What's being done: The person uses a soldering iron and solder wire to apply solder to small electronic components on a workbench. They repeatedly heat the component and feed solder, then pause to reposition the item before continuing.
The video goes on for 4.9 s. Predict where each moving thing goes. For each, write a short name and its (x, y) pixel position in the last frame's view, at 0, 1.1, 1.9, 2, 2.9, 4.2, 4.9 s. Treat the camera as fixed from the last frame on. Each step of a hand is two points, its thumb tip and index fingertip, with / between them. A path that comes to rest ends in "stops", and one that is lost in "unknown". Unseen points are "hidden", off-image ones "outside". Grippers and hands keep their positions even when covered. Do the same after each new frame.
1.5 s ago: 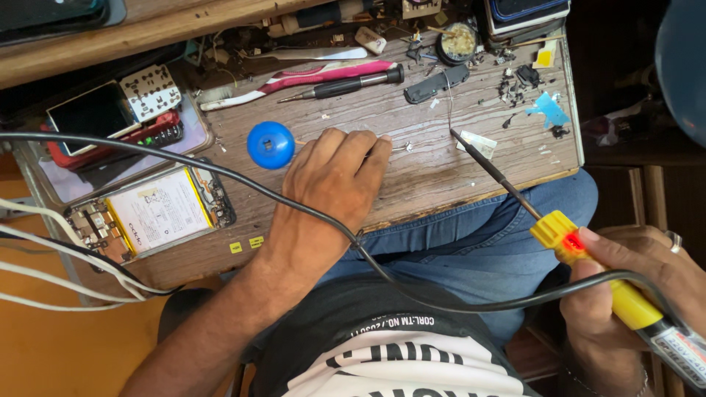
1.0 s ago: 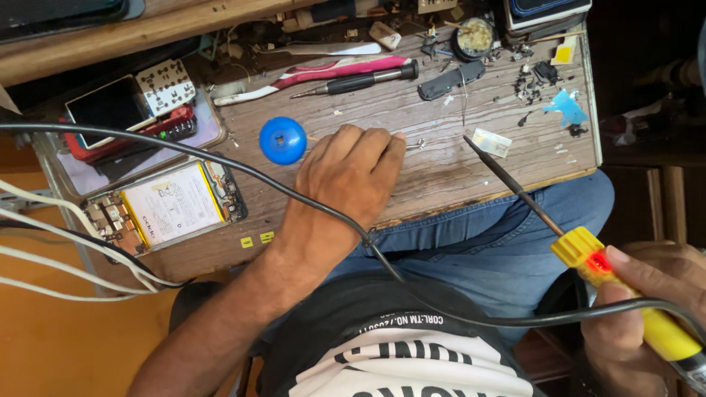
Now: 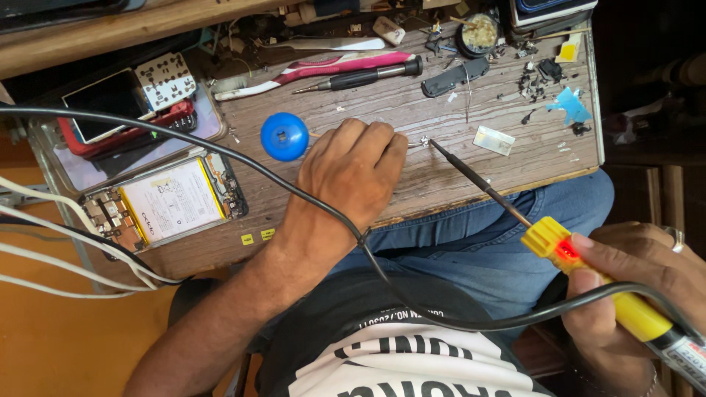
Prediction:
right hand: (583, 261)/(581, 238) (575, 263)/(577, 239) (571, 262)/(577, 241) (572, 262)/(578, 243) (567, 269)/(573, 248) stops

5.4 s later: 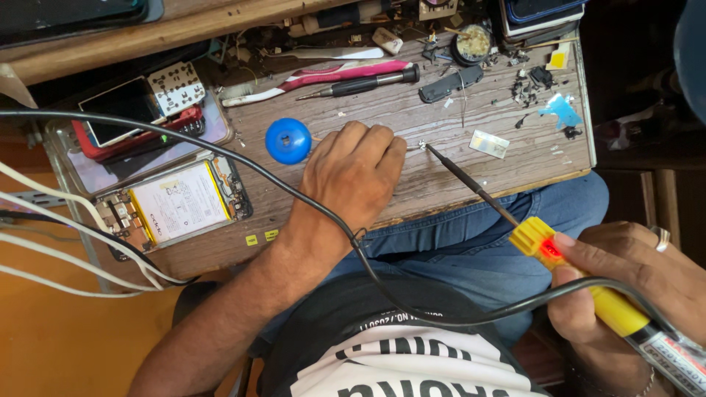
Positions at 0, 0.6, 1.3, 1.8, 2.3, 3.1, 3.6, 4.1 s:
right hand: (559, 266)/(567, 242) (542, 263)/(558, 239) (544, 256)/(557, 236) stops

